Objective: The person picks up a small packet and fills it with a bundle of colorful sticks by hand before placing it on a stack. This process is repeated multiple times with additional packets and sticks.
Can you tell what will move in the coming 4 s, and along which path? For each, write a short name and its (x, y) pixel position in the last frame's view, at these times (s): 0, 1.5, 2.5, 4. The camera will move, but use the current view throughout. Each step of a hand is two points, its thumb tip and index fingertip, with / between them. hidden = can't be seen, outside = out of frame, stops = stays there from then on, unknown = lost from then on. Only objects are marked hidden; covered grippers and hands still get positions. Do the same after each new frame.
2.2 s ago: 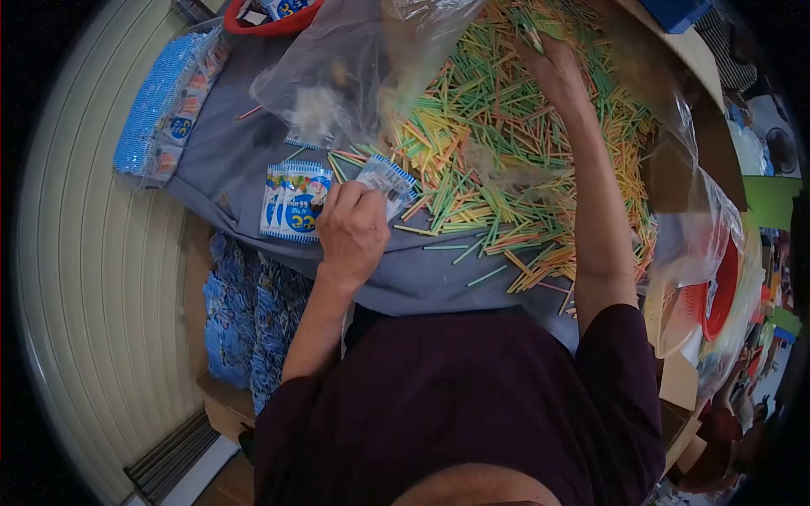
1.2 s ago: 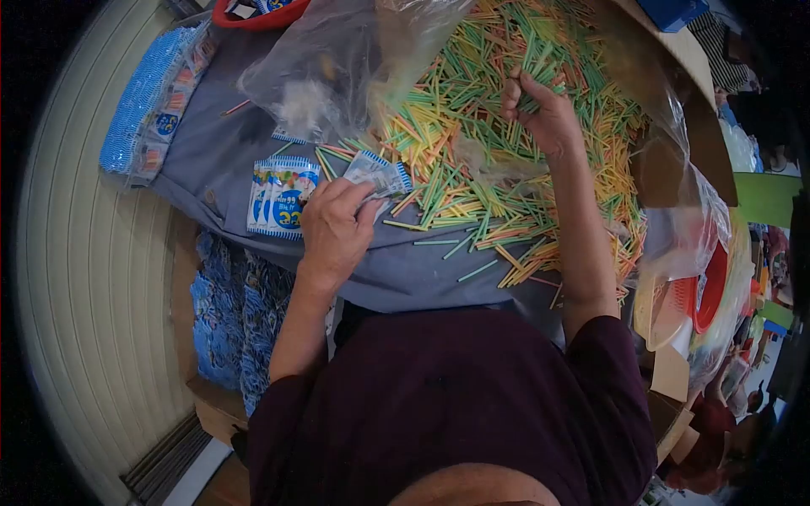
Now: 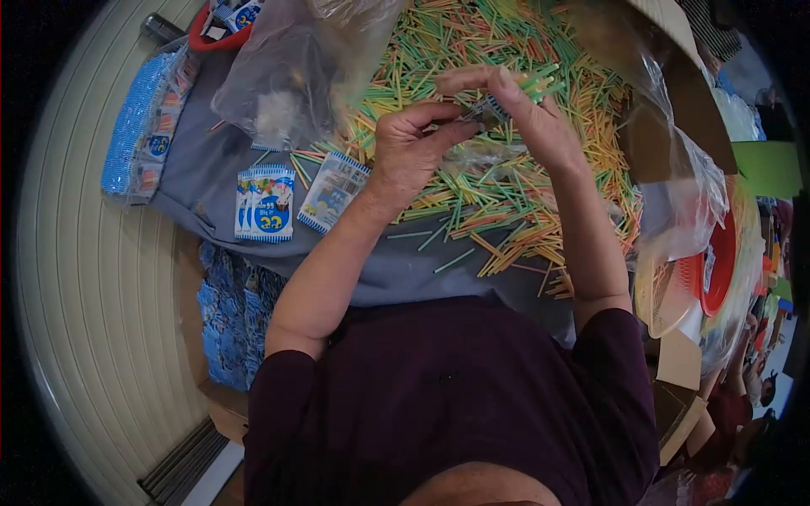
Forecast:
small blue and white packet: (473, 116) (271, 201) stops
left hand: (466, 131)/(468, 112) (273, 206)/(254, 182) (339, 198)/(338, 191) (335, 204)/(331, 191)
right hand: (487, 77)/(447, 82) (484, 129)/(482, 116) (463, 88)/(454, 75) (451, 114)/(453, 100)

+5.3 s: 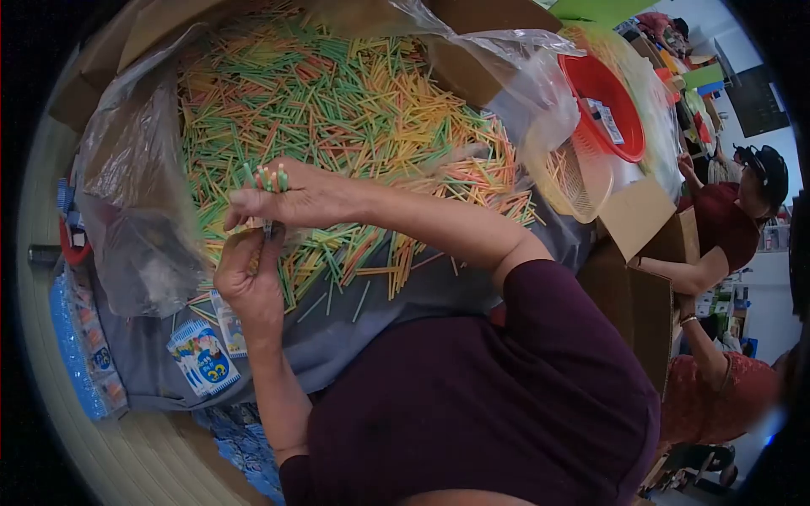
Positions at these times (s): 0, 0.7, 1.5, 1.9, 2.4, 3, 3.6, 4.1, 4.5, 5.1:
small blue and white packet: (263, 240) (257, 218) (223, 359) (196, 366) stops
small blue and white packet: (230, 325) (230, 325) (230, 325) (230, 325) (230, 325) (230, 325) (229, 314) (240, 218) (247, 214) (256, 246)
bundle of colorful sticks: (267, 181) (234, 192) hidden hidden hidden hidden hidden hidden hidden hidden
bundle of colorful sticks: hidden hidden hidden hidden hidden (217, 92) (244, 105) (243, 169) (243, 167) hidden
left hand: (274, 238)/(263, 230) (258, 234)/(252, 218) (224, 363)/(213, 356) (191, 368)/(172, 367) (249, 321)/(240, 319) (239, 325)/(233, 316) (227, 326)/(220, 325) (242, 238)/(234, 222) (248, 238)/(243, 218) (267, 252)/(251, 230)
right hand: (228, 203)/(239, 227) (203, 233)/(207, 237) (238, 354)/(222, 348) (271, 163)/(260, 154) (221, 135)/(223, 117) (207, 115)/(211, 120) (220, 77)/(193, 111) (210, 155)/(188, 187) (226, 130)/(187, 187) (196, 249)/(177, 234)

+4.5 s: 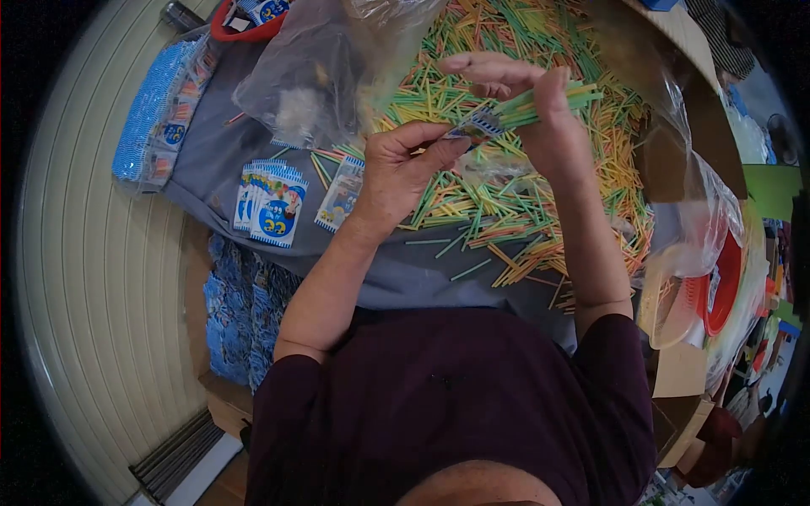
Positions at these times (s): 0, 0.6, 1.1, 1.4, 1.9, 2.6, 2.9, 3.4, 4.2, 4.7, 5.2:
small blue and white packet: (466, 129) (449, 159) (281, 202) (284, 212) stops
small blue and white packet: (339, 195) (339, 195) (339, 195) (339, 195) (353, 192) (351, 186) (339, 191) (388, 172) (480, 120) (476, 107) (481, 92)
bundle of colorful sticks: hidden hidden hidden hidden (503, 68) (512, 71) (518, 73) (525, 76) (582, 67) (562, 70) (528, 73)
left hand: (459, 148)/(463, 129) (465, 172)/(467, 144) (282, 206)/(269, 192) (364, 215)/(359, 200) (357, 206)/(358, 197) (351, 206)/(353, 196) (349, 219)/(350, 208) (383, 191)/(377, 186) (466, 138)/(461, 132) (465, 132)/(457, 129) (478, 108)/(478, 95)
right hand: (572, 74)/(462, 65) (447, 117)/(410, 88) (452, 62)/(465, 55) (475, 47)/(486, 48) (490, 36)/(491, 50) (472, 91)/(465, 82) (465, 79)/(453, 63) (531, 63)/(516, 61) (567, 53)/(541, 65) (574, 41)/(519, 48) (490, 44)/(459, 55)

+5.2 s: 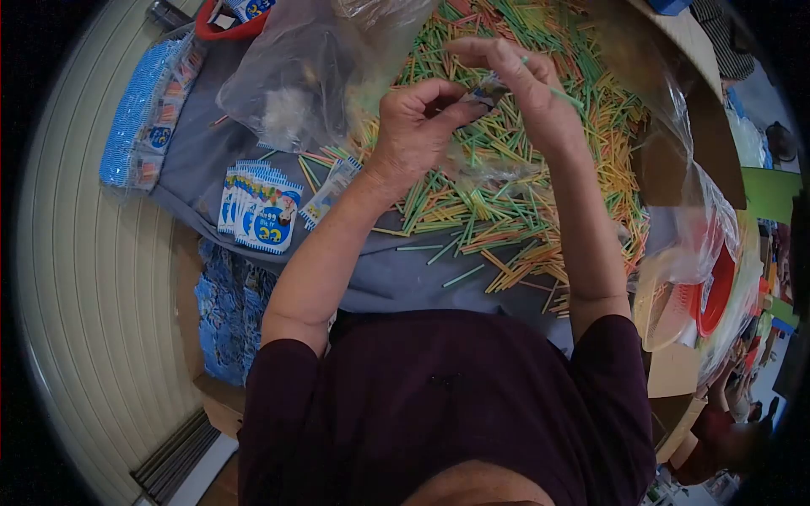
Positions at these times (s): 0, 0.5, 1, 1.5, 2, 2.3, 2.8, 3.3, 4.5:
small blue and white packet: (478, 97) (468, 80) (472, 125) (430, 171) (420, 173) (406, 153) (428, 153) (431, 172) (280, 217)
single green stick: hidden hidden hidden hidden (481, 97) (511, 93) (460, 152) hidden hidden
left hand: (474, 112)/(474, 98) (443, 87)/(453, 81) (440, 134)/(441, 114) (413, 182)/(418, 160) (402, 187)/(398, 172) (405, 176)/(395, 164) (406, 169)/(400, 158) (415, 192)/(412, 178) (354, 228)/(344, 207)
right hand: (490, 47)/(455, 56) (519, 25)/(505, 12) (446, 144)/(447, 116) (467, 126)/(460, 103) (487, 102)/(479, 89) (509, 109)/(509, 98) (500, 153)/(501, 147) (461, 172)/(432, 144) (412, 141)/(400, 123)

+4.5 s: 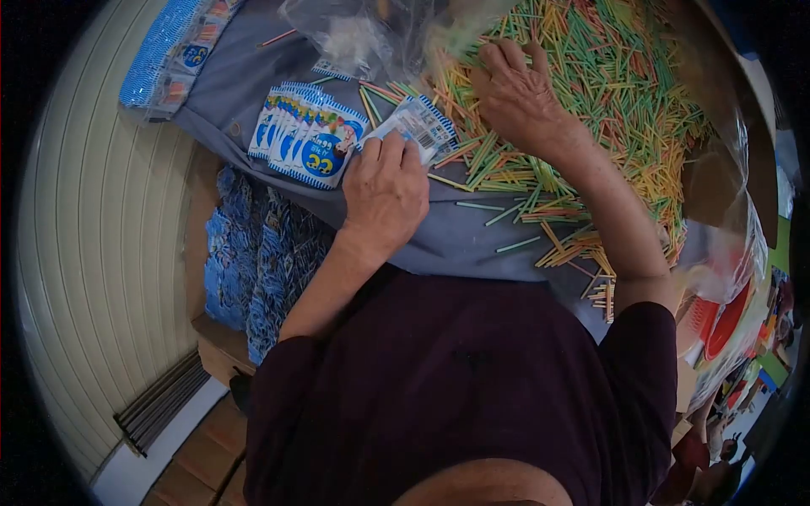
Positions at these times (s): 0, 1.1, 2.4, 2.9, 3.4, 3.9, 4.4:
small blue and white packet: (411, 133) (419, 134) (532, 110) (587, 113) (607, 101) (343, 139) (337, 146)
bundle of colorful sticks: hidden (558, 30) (663, 101) (654, 119) hidden hidden hidden
left hand: (417, 172)/(411, 148) (411, 156)/(414, 150) (507, 126)/(502, 115) (581, 129)/(579, 115) (579, 105)/(589, 94) (351, 151)/(350, 142) (420, 160)/(416, 138)
right hand: (492, 96)/(483, 75) (546, 46)/(552, 51) (651, 92)/(604, 74) (630, 106)/(578, 74) (689, 80)/(621, 38) (561, 103)/(563, 79) (537, 84)/(545, 66)

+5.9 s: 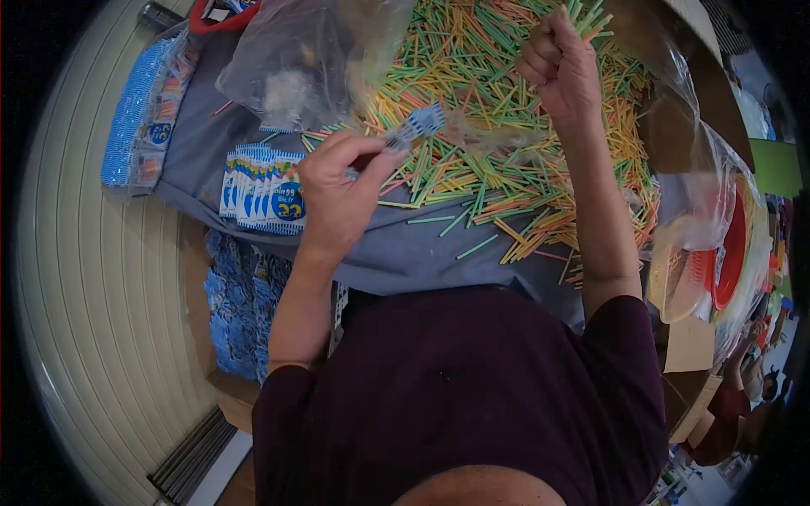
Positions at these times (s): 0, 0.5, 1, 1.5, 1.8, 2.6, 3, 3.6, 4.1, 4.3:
small blue and white packet: (402, 135) (510, 76) (512, 60) (503, 58) (502, 63) (505, 47) (494, 27) (490, 77) (442, 69) (441, 75)
bundle of colorful sticks: (576, 27) (606, 33) (584, 38) (579, 34) (576, 33) (542, 15) (510, 7) hidden hidden hidden
left hand: (394, 151)/(386, 146) (503, 95)/(499, 84) (505, 77)/(499, 67) (495, 80)/(492, 69) (492, 85)/(488, 75) (505, 66)/(502, 55) (496, 41)/(495, 31) (495, 88)/(499, 81) (454, 91)/(452, 70) (454, 93)/(452, 74)
right hand: (552, 13)/(544, 31) (583, 5)/(562, 25) (558, 16)/(528, 29) (567, 13)/(527, 17) (568, 11)/(531, 11) (516, 14)/(487, 20) (501, 4)/outside (505, 39)/(486, 30) (577, 33)/(572, 21) (545, 52)/(543, 26)

